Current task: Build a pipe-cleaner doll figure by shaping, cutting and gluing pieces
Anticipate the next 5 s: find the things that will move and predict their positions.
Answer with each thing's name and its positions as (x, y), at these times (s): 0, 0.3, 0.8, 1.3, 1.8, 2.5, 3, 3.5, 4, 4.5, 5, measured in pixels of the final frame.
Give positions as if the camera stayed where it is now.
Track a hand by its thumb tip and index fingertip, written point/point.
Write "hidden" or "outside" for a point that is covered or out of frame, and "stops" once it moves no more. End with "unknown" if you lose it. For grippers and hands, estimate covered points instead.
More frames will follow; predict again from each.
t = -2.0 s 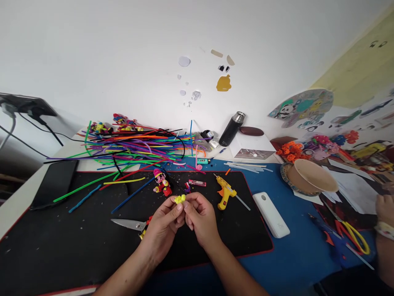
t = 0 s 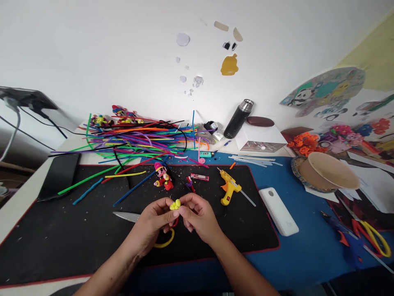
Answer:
small yellow pipe-cleaner piece: (175, 205) (175, 205) (176, 205) (177, 202) (192, 189) (170, 193) (169, 190) (168, 186) stops
left hand: (182, 210)/(174, 213) (183, 210)/(175, 212) (184, 210)/(175, 211) (184, 215)/(179, 212) (144, 179)/(156, 167) (161, 181)/(166, 178) (162, 182)/(171, 179) (162, 183)/(171, 178) (161, 182)/(172, 178) (165, 179)/(170, 180) (165, 179)/(171, 181)
right hand: (177, 207)/(179, 207) (178, 207)/(179, 208) (178, 207)/(179, 207) (179, 203)/(182, 205) (194, 189)/(194, 193) (169, 193)/(174, 196) (167, 189)/(172, 192) (168, 186)/(170, 187) stops

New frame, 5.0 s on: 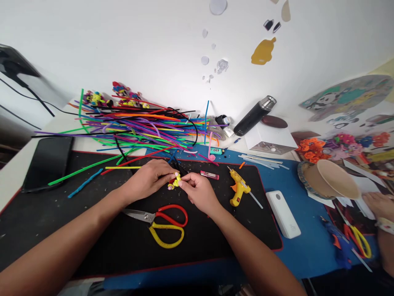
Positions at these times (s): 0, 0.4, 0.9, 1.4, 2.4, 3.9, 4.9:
small yellow pipe-cleaner piece: (177, 182) (175, 182) (174, 182) (174, 181) (174, 182) (173, 191) (182, 186)
left hand: (177, 177)/(181, 178) (177, 177)/(181, 178) (176, 176)/(181, 179) (176, 176)/(180, 179) (159, 163)/(162, 158) (167, 172)/(164, 167) (166, 158)/(169, 155)
right hand: (178, 182)/(180, 184) (176, 182)/(177, 185) (177, 182)/(177, 185) (177, 182)/(179, 184) (177, 181)/(179, 185) (180, 185)/(176, 181) (183, 189)/(183, 189)

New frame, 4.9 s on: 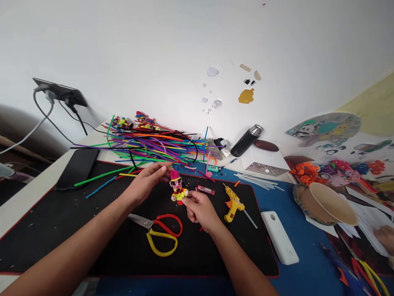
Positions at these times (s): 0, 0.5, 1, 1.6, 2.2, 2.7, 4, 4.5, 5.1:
small yellow pipe-cleaner piece: (180, 196) (176, 192) (179, 190) (180, 192) (180, 191) (180, 192) (180, 193) (172, 191) (176, 206)
pipe-cleaner doll with pink hat: (178, 188) (175, 185) (175, 183) (177, 185) (176, 184) (176, 185) (177, 186) (173, 185) (178, 198)
left hand: (169, 168)/(172, 167) (177, 177)/(179, 181) (179, 178)/(179, 180) (181, 182)/(180, 183) (181, 180)/(180, 181) (183, 182)/(181, 182) (182, 183)/(181, 182) (175, 177)/(179, 178) (183, 192)/(186, 186)
right hand: (180, 197)/(181, 199) (181, 194)/(181, 197) (178, 195)/(180, 198) (179, 195)/(182, 200) (177, 197)/(182, 200) (179, 197)/(182, 199) (180, 196)/(183, 199) (190, 191)/(186, 195) (189, 188)/(181, 189)

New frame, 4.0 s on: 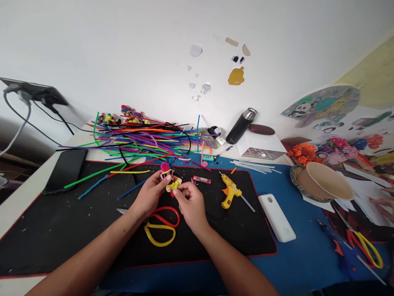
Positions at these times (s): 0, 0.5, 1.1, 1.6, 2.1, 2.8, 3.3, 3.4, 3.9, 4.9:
small yellow pipe-cleaner piece: (174, 185) (165, 184) (169, 198) (179, 192) (177, 192) stops
pipe-cleaner doll with pink hat: (170, 178) (165, 178) (171, 191) (181, 186) stops
left hand: (173, 175)/(174, 174) (166, 170)/(171, 171) (174, 184)/(179, 178) (166, 179)/(172, 176) (172, 195)/(175, 187) (173, 196)/(177, 192) (174, 196)/(177, 193) (174, 196)/(176, 193) (174, 199)/(181, 194) (176, 203)/(178, 186)
right hand: (174, 188)/(177, 191) (182, 182)/(180, 187) (181, 179)/(174, 181) (186, 172)/(185, 182) (186, 172)/(184, 181) (185, 172)/(183, 182) (184, 173)/(182, 182) (184, 173)/(182, 182) (184, 174)/(182, 184) (185, 174)/(184, 185)

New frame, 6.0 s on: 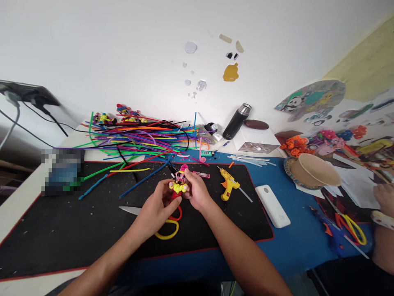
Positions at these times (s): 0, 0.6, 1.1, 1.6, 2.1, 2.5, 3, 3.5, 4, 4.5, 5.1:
left hand: (180, 197)/(176, 184) (180, 193)/(178, 183) (180, 193)/(178, 183) (180, 193)/(179, 183) (181, 191)/(179, 184) (180, 186)/(180, 185) (180, 186)/(180, 185) (172, 195)/(177, 189) (174, 190)/(179, 189) (175, 188)/(180, 189) (177, 197)/(179, 191)
right hand: (184, 168)/(184, 180) (184, 169)/(184, 181) (185, 169)/(185, 181) (185, 169)/(185, 181) (186, 167)/(185, 180) (184, 169)/(184, 181) (185, 169)/(184, 180) (185, 169)/(183, 180) (184, 170)/(183, 182) (185, 172)/(177, 178) (187, 171)/(176, 178)

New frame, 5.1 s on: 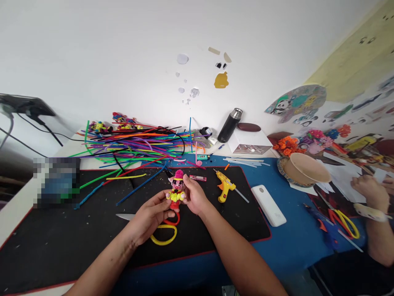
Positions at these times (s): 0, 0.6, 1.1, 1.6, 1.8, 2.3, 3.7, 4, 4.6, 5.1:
small yellow pipe-cleaner piece: (175, 197) (174, 195) (170, 188) (168, 188) (169, 188) (169, 189) (158, 185) (160, 186) (160, 187) (167, 189)
pipe-cleaner doll with pink hat: (177, 190) (175, 189) (171, 184) (170, 182) (171, 183) (171, 183) (160, 179) (161, 181) (161, 182) (164, 185)
left hand: (174, 201)/(176, 195) (174, 199)/(175, 193) (169, 193)/(171, 188) (173, 193)/(174, 190) (172, 191)/(174, 190) (170, 191)/(173, 189) (160, 190)/(156, 183) (159, 191)/(153, 187) (158, 194)/(152, 193) (149, 188)/(143, 188)
right hand: (183, 174)/(173, 182) (179, 173)/(171, 181) (175, 168)/(168, 176) (175, 167)/(173, 180) (175, 168)/(174, 181) (176, 168)/(174, 182) (176, 191)/(175, 204) (180, 194)/(178, 206) (183, 193)/(180, 204) (184, 193)/(181, 203)

